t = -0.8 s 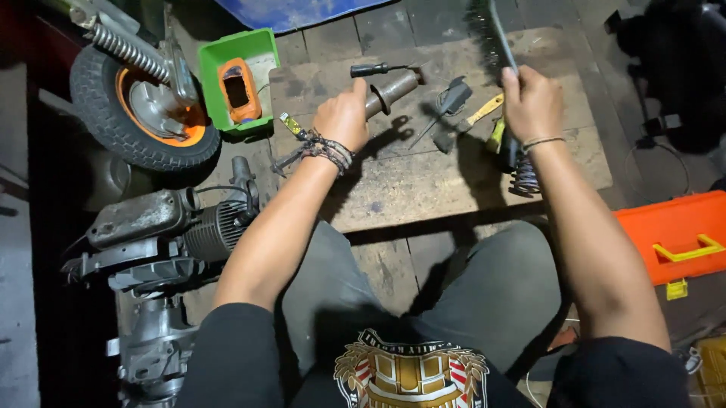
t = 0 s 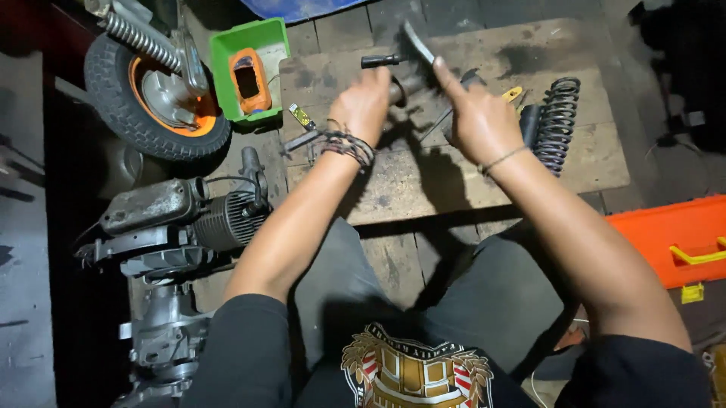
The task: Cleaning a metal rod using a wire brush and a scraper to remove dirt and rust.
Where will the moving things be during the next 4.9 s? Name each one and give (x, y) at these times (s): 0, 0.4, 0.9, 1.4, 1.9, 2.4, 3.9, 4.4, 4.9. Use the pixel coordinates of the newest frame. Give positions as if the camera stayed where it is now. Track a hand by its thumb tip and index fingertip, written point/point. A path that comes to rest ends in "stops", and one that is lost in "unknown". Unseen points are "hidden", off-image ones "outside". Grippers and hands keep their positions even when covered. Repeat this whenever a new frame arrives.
rusty metal shock absorber rod: (369, 104) (366, 105) (398, 113) (388, 123) (388, 121) (379, 117) (374, 107) (375, 108) (380, 106)
wire brush with grey handle: (427, 57) (433, 63) (473, 43) (445, 75) (473, 70) (469, 57) (420, 52) (414, 63) (430, 47)
left hand: (373, 82)/(377, 81) (371, 89)/(372, 77) (390, 101)/(397, 101) (388, 111)/(391, 112) (386, 116)/(388, 106) (369, 122)/(381, 104) (395, 119)/(387, 98) (404, 116)/(394, 102) (407, 114)/(394, 106)
right hand: (468, 108)/(436, 59) (476, 115)/(443, 65) (496, 99)/(479, 49) (481, 113)/(451, 77) (515, 113)/(472, 75) (506, 106)/(473, 58) (466, 100)/(424, 57) (455, 103)/(427, 73) (467, 97)/(443, 57)

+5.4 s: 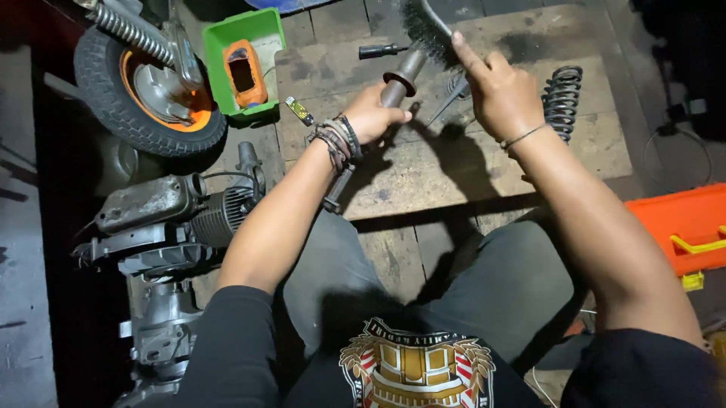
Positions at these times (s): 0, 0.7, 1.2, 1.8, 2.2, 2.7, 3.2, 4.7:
rusty metal shock absorber rod: (387, 104) (386, 106) (374, 94) (374, 92) (376, 98) (377, 97) (379, 105) (376, 89)
wire brush with grey handle: (444, 32) (417, 59) (444, 31) (436, 36) (413, 59) (442, 42) (441, 61) (449, 41)
left hand: (411, 117)/(406, 101) (408, 113)/(398, 100) (385, 105)/(379, 80) (388, 99)/(375, 76) (388, 105)/(376, 80) (383, 106)/(378, 74) (381, 114)/(384, 88) (388, 97)/(380, 66)
right hand: (477, 73)/(453, 38) (456, 106)/(433, 67) (476, 76)/(453, 34) (478, 89)/(442, 39) (445, 109)/(424, 65) (474, 114)/(457, 46) (482, 112)/(447, 65) (482, 103)/(459, 42)

